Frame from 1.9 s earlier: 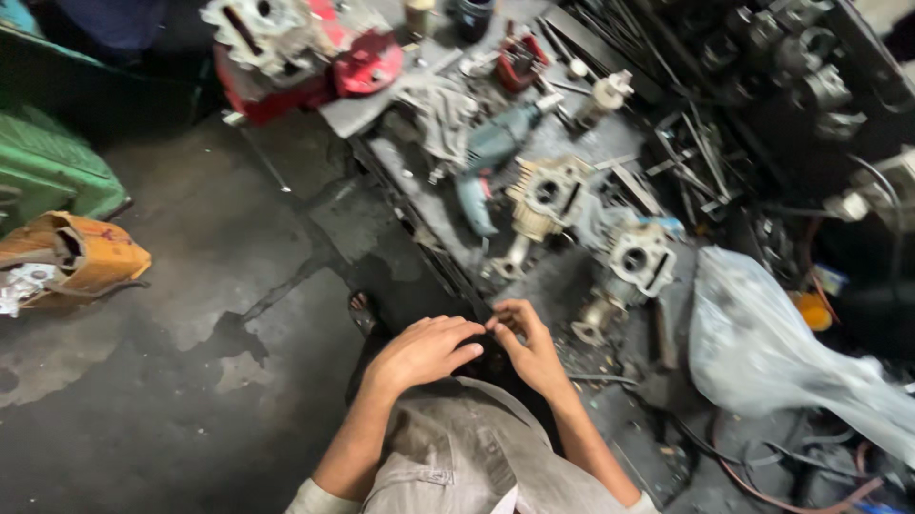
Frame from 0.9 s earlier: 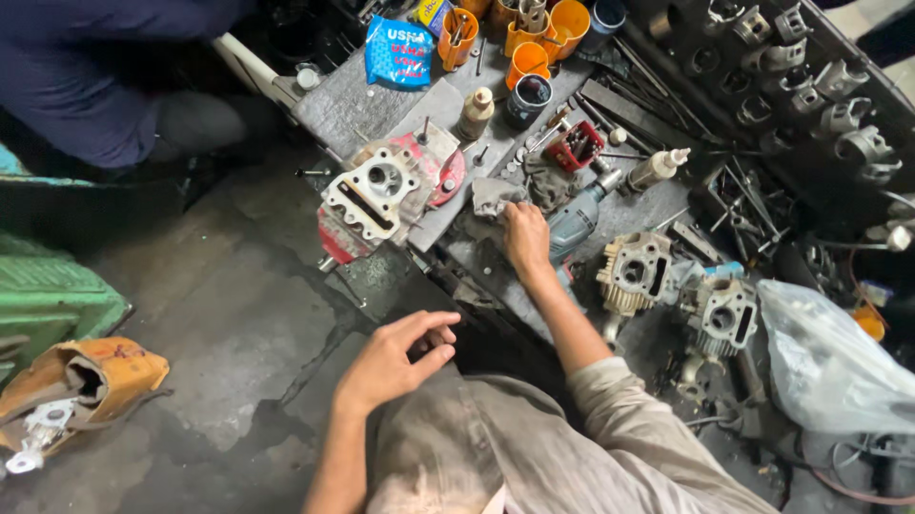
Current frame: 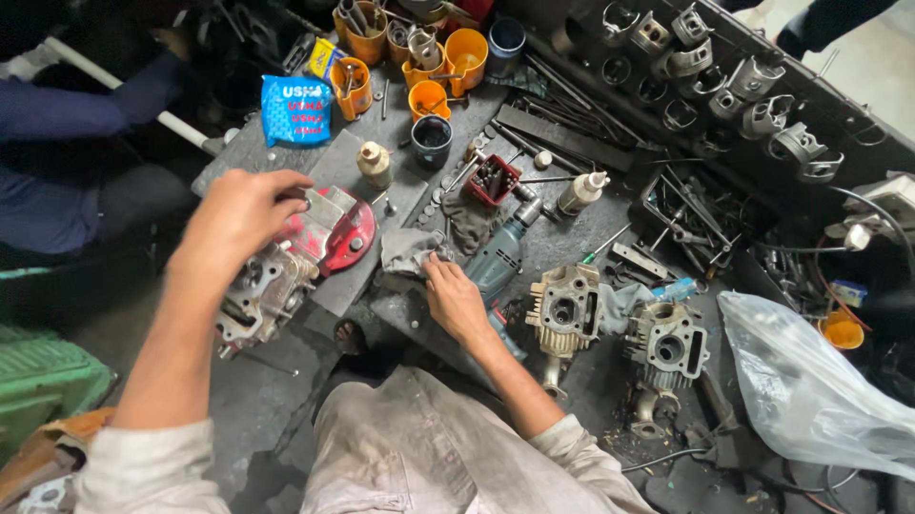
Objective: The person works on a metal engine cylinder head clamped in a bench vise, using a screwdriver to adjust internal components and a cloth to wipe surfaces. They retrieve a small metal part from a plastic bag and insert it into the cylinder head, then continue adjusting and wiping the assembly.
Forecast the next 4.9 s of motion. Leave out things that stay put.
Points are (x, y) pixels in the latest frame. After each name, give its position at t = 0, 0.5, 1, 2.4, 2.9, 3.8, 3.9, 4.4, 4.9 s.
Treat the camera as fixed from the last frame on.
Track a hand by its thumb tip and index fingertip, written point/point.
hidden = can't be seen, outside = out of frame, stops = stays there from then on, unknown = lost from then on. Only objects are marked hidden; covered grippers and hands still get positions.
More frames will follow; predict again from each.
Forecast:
grey cloth rag: (415, 254) (382, 258) (331, 252) stops
small metal engine valve: (233, 258) (197, 287) hidden (283, 278) (303, 280) (304, 291) (311, 294) (311, 291) (297, 288)
left hand: (297, 210)/(303, 186) (186, 288)/(112, 246) (253, 296)/(224, 287) (248, 283)/(238, 281) (280, 290)/(272, 289) (304, 301)/(271, 297) (305, 301)/(275, 297) (307, 296)/(274, 295) (288, 292)/(253, 294)
right hand: (430, 286)/(427, 264) (434, 255)/(435, 242) (490, 61)/(494, 39) (400, 228)/(328, 188) (381, 322)/(357, 257) (340, 329)/(358, 252) (350, 351)/(370, 257) (354, 313)/(333, 278) (328, 334)/(319, 288)

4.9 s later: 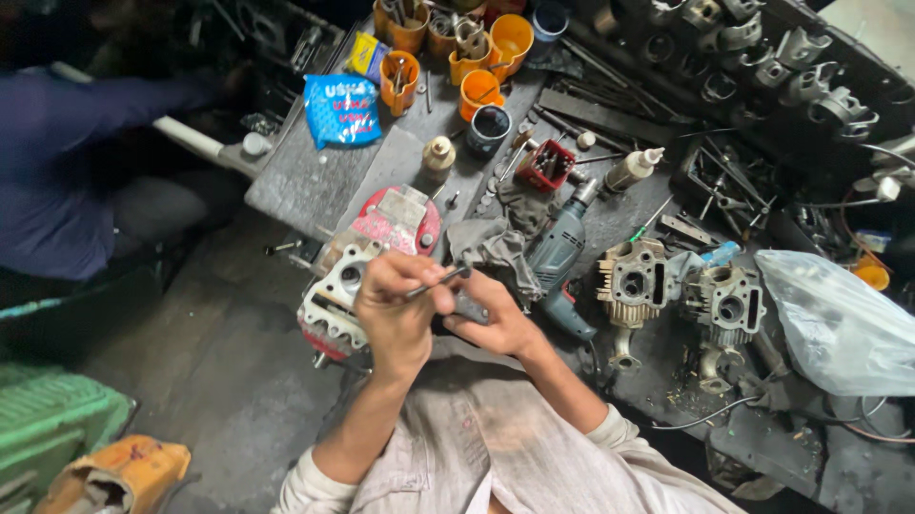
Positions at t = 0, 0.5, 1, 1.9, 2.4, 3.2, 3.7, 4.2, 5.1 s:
small metal engine valve: (443, 278) hidden hidden (391, 319) (440, 259) (441, 257) (477, 270) (474, 260) (431, 289)
left hand: (444, 283)/(411, 287) (414, 317)/(423, 316) (391, 310)/(388, 314) (358, 301)/(358, 306) (432, 271)/(423, 268) (446, 278)/(420, 281) (480, 282)/(452, 280) (467, 283)/(441, 284) (421, 328)/(391, 332)
right hand: (452, 323)/(449, 278) (566, 92)/(558, 71) (566, 51)/(564, 44) (566, 147)/(503, 89) (511, 275)/(446, 219) (452, 308)/(465, 240) (481, 327)/(488, 227) (474, 281)/(471, 248) (448, 311)/(446, 294)

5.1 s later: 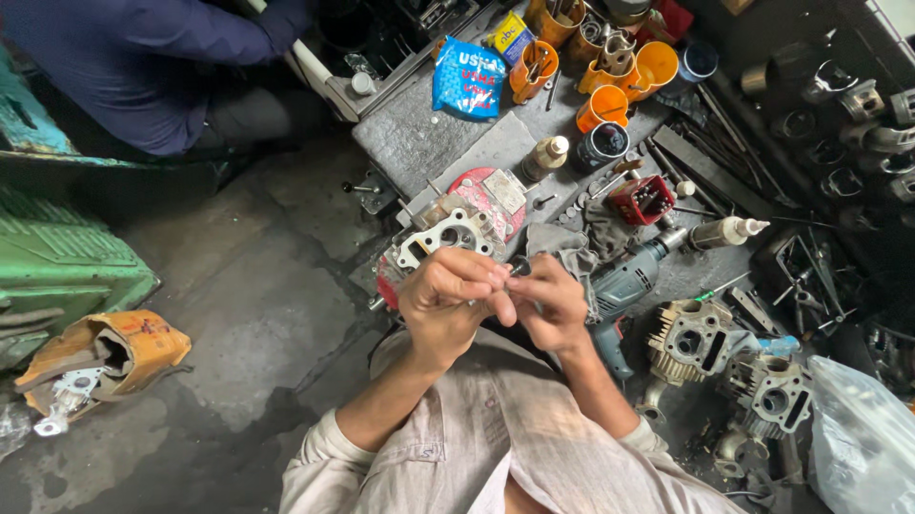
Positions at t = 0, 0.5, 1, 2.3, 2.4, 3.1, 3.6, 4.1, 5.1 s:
grey cloth rag: (563, 250) (563, 250) (563, 250) (632, 267) (706, 265) (724, 252) stops
small metal engine valve: (515, 268) (503, 269) (461, 233) (484, 253) stops
thin dark tube: hidden hidden hidden (596, 239) (596, 239) (636, 212) (689, 246) hidden hidden
metal engine cylinder head: (443, 246) (443, 246) (443, 246) (443, 246) (443, 246) (443, 246) (443, 246) (462, 252) (452, 253)
left hand: (510, 301)/(483, 295) (493, 326)/(478, 336) (378, 283)/(354, 280) (396, 255)/(380, 252) (412, 251)/(397, 247) (434, 244)/(423, 242) (441, 249)/(433, 246) (481, 290)/(473, 256) (465, 320)/(482, 251)
right hand: (514, 295)/(521, 278) (523, 256)/(553, 230) (464, 240)/(466, 217) (663, 270)/(669, 254) (712, 278)/(727, 254) (615, 248)/(620, 247) (688, 248)/(686, 248) (485, 283)/(474, 279) (466, 291)/(458, 278)

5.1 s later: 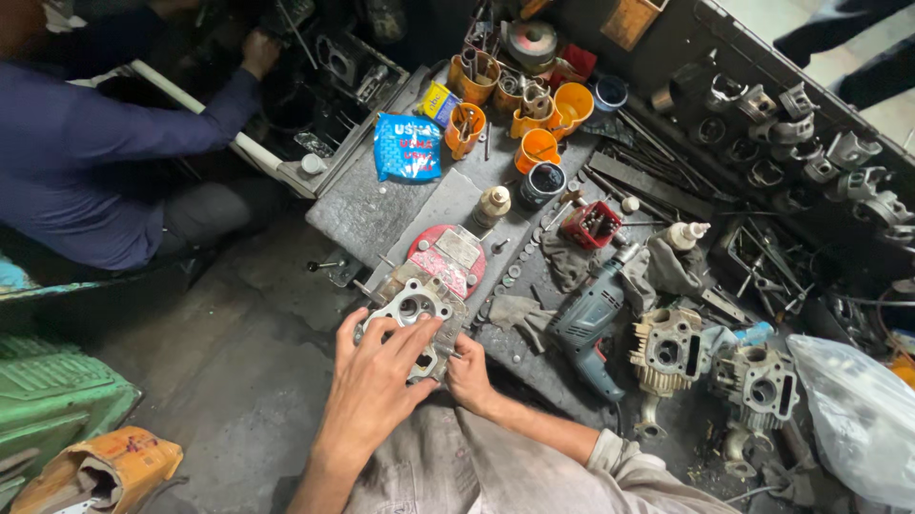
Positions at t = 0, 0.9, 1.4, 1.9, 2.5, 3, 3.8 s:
steel vise handle: hidden hidden hidden hidden (337, 349) (337, 366) (306, 346)
metal engine cylinder head: (410, 323) (431, 327) (427, 327) (429, 325) (426, 328) (423, 333) (406, 321)
left hand: (434, 386)/(437, 317) (436, 398)/(441, 323) (430, 389)/(420, 341) (375, 365)/(404, 382) (308, 318)/(328, 317) (289, 328)/(299, 319) (435, 405)/(429, 395)
right hand: (438, 348)/(429, 337) (454, 357)/(443, 342) (456, 358)/(444, 341) (442, 399)/(486, 306) (426, 376)/(471, 317) (424, 379)/(468, 312) (452, 366)/(447, 364)

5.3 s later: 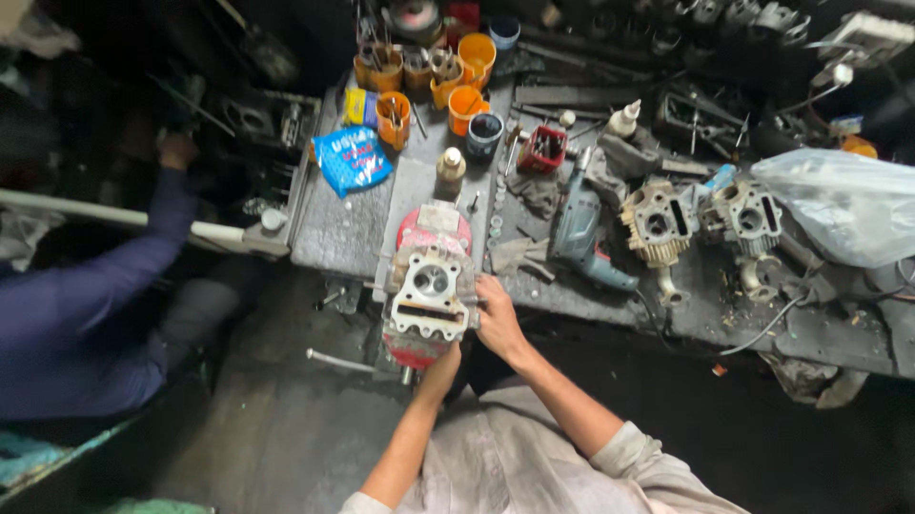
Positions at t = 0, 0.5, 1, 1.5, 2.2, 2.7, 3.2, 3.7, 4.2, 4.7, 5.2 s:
left hand: (450, 325)/(462, 312) (453, 282)/(463, 257) (456, 291)/(463, 269) (464, 295)/(470, 275) (464, 287)/(470, 268) (472, 297)/(473, 279) (490, 305)/(493, 284) (485, 307)/(488, 300) (492, 318)/(490, 309) (483, 313)/(486, 300) (481, 284)/(491, 268)
right hand: (458, 306)/(458, 293) (465, 297)/(476, 261) (457, 277)/(472, 243) (461, 267)/(485, 224) (476, 285)/(489, 239) (471, 279)/(491, 237) (470, 169)/(472, 138) (510, 210)/(500, 183) (497, 292)/(477, 273) (508, 246)/(493, 217) (472, 283)/(493, 242)

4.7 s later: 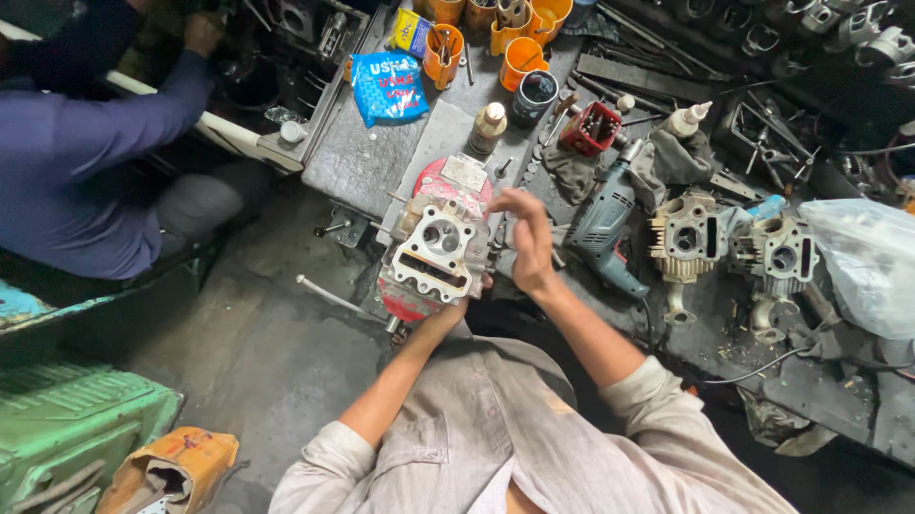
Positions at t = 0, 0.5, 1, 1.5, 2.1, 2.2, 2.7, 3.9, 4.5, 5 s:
left hand: (468, 287)/(476, 276) (475, 259)/(491, 246) (465, 270)/(479, 255) (459, 280)/(473, 263) (468, 266)/(483, 238) (460, 272)/(471, 249) unknown
right hand: (503, 227)/(498, 193) (464, 255)/(499, 219) (482, 229)/(512, 205) (475, 234)/(512, 208) (462, 245)/(499, 216) (473, 236)/(508, 210) (476, 239)/(515, 213) (494, 227)/(524, 197) (465, 250)/(491, 219) (464, 245)/(494, 211)

